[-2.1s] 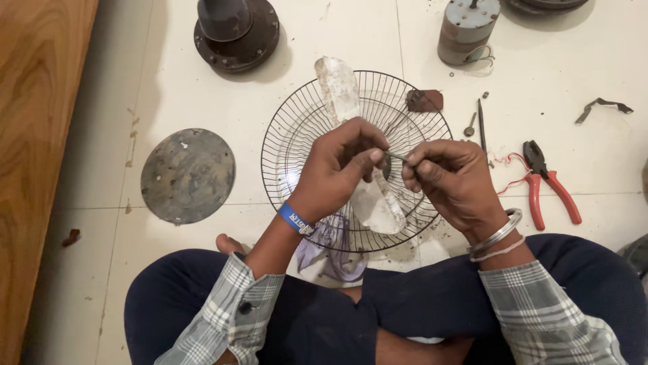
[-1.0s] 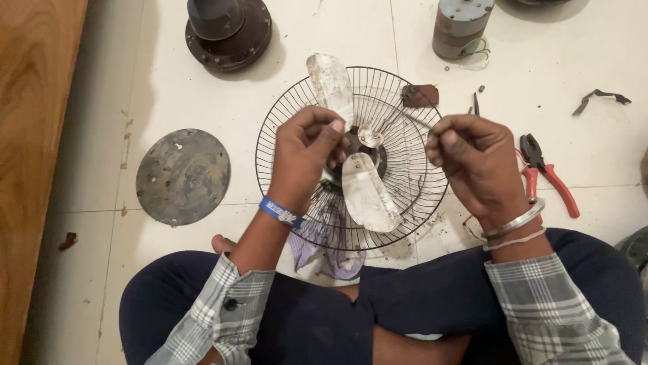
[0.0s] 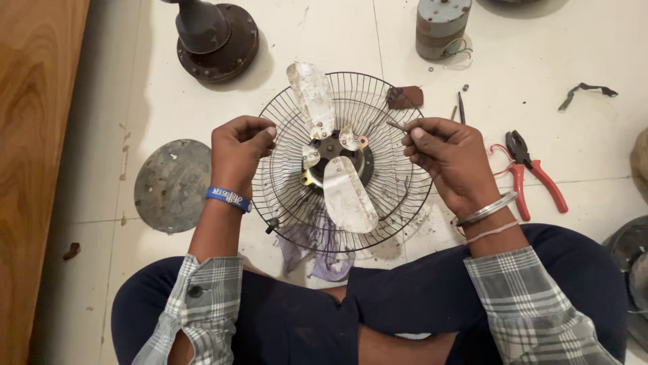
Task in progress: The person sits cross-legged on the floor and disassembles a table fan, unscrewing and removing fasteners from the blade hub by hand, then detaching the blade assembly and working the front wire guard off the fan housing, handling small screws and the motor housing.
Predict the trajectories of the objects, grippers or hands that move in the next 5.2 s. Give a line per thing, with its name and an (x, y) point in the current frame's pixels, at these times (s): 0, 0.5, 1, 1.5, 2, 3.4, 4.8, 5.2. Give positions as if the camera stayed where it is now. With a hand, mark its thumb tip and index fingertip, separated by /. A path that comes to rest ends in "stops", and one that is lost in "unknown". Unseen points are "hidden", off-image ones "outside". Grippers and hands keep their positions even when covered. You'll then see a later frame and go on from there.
white metal fan blade assembly: (330, 148) (330, 148) (330, 148) (330, 148) (330, 148) (337, 140) stops
long metal bolt: (398, 127) (457, 88) (494, 78) (499, 79) (485, 78) (375, 130) hidden hidden
left hand: (273, 130)/(273, 126) (425, 195)/(434, 179) (467, 115)/(471, 112) (452, 102)/(456, 105) (477, 118)/(471, 102) (320, 141)/(304, 136) (324, 129)/(326, 124) (324, 128)/(326, 126)
right hand: (415, 131)/(408, 128) (472, 102)/(468, 94) (510, 94)/(506, 86) (514, 93)/(509, 86) (502, 89)/(497, 84) (385, 123)/(381, 121) (374, 130)/(373, 127) (374, 131)/(372, 130)

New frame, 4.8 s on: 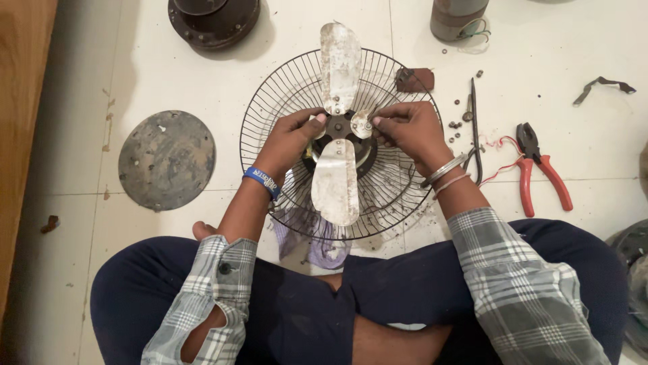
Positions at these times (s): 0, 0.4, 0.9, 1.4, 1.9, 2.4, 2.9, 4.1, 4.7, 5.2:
left hand: (324, 118)/(326, 113) (324, 118)/(326, 114) (322, 119)/(324, 114) (324, 116)/(326, 112) (323, 115)/(325, 112) (322, 115)/(325, 113) (314, 103)/(312, 112) (271, 93)/(262, 95) (253, 139)/(246, 135) (250, 141)/(240, 136)
right hand: (376, 122)/(374, 118) (375, 123)/(373, 121) (374, 126)/(371, 121) (379, 121)/(379, 120) (378, 125)/(373, 128) (379, 125)/(374, 128) (379, 123)/(377, 128) (408, 103)/(410, 98) (418, 122)/(428, 90) (425, 125)/(436, 86)

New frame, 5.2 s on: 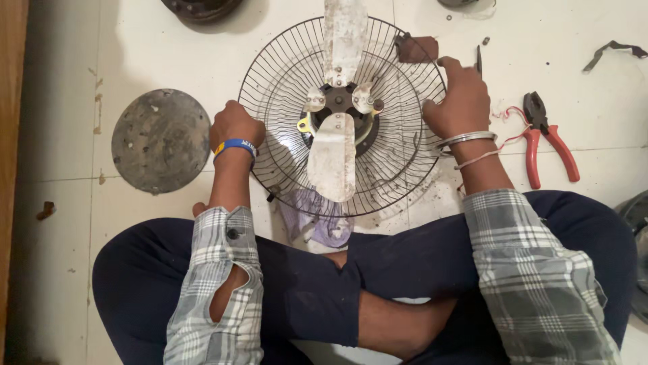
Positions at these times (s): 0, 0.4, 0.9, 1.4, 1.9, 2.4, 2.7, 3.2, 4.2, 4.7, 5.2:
round black wire fan guard: (343, 117) (342, 112) (337, 110) (339, 109) (341, 107) (339, 108) (338, 107) (337, 107) (342, 97) stops
white metal fan blade assembly: (338, 99) (338, 99) (338, 99) (335, 93) (335, 92) (336, 93) (333, 91) (333, 89) (333, 80) stops
metal bolt with washer: (474, 84) (474, 84) (474, 84) (474, 84) (474, 84) (474, 84) (474, 84) (474, 84) (474, 84) (467, 76) (443, 76)
left hand: (251, 124)/(239, 118) (257, 84)/(247, 73) (315, 78)/(313, 71) (321, 95)/(314, 79) (321, 95)/(316, 80) (322, 95)/(316, 79) (321, 95)/(315, 80) (320, 93)/(315, 78) (284, 54)/(285, 71) (287, 58)/(289, 71) (295, 54)/(294, 60)
right hand: (431, 103)/(442, 62) (440, 92)/(435, 66) (436, 88)/(432, 61) (441, 88)/(435, 62) (443, 90)/(438, 66) (441, 87)/(436, 63) (441, 85)/(436, 60) (441, 86)/(436, 60) (533, 83)/(537, 72) (463, 84)/(464, 65) (493, 48)/(496, 43)

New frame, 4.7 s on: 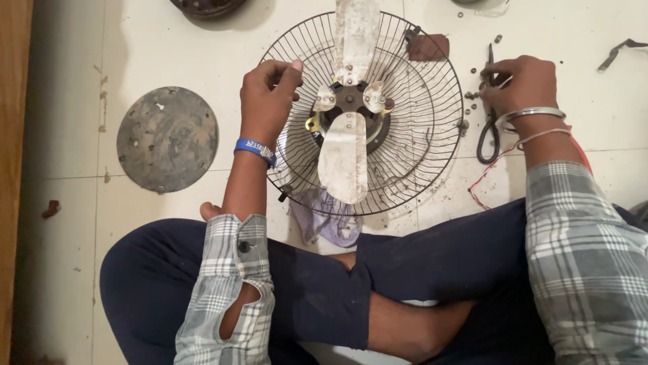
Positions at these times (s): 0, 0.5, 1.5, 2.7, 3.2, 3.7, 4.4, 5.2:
metal bolt with washer: (486, 81) (460, 81) (365, 82) (305, 99) (309, 104) (317, 96) (332, 87) hidden
left hand: (298, 62)/(300, 74) (306, 58)/(306, 64) (371, 91)/(358, 82) (296, 96)/(298, 95) (303, 99)/(304, 98) (309, 93)/(309, 91) (325, 86)/(324, 84) (325, 88)/(322, 85)
right hand: (481, 88)/(482, 69) (515, 51)/(518, 46) (380, 84)/(368, 78) (471, 43)/(459, 32) (461, 46)/(450, 35) (473, 41)/(464, 30) (411, 43)/(400, 32) (422, 49)/(413, 35)

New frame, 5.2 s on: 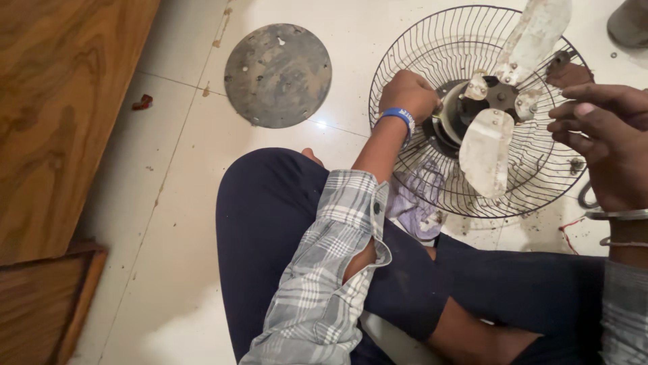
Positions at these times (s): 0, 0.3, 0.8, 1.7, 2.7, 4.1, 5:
left hand: (438, 102)/(434, 98) (438, 103)/(433, 97) (434, 105)/(427, 99) (437, 108)/(429, 104) (432, 105)/(429, 101) (432, 108)/(424, 107) (432, 107)/(424, 109)
right hand: (580, 110)/(573, 93) (580, 109)/(572, 93) (588, 109)/(582, 96) (560, 170)/(589, 142) (567, 162)/(596, 126) (568, 163)/(601, 122) (575, 138)/(607, 111)

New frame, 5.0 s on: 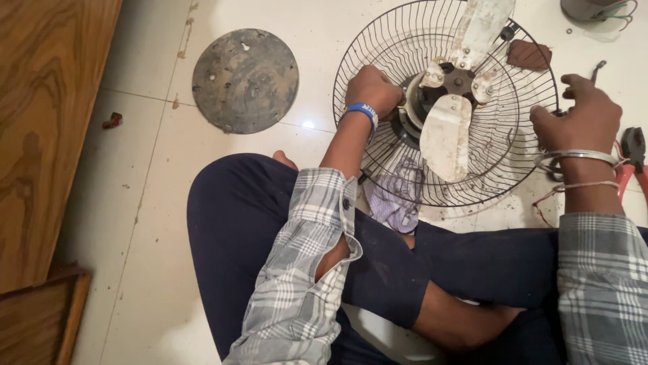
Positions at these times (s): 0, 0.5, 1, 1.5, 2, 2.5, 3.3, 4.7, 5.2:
left hand: (401, 97)/(394, 99) (352, 78)/(320, 58) (349, 83)/(340, 74) (348, 83)/(341, 76) (348, 84)/(341, 76) (349, 85)/(341, 76) (352, 88)/(343, 78) stops
right hand: (539, 113)/(567, 85) (540, 124)/(543, 98) (545, 127)/(551, 102) (544, 125)/(547, 100) (543, 126)/(547, 104) (545, 129)/(548, 107) (549, 131)/(552, 111) (546, 134)/(561, 110) (542, 135)/(559, 109)

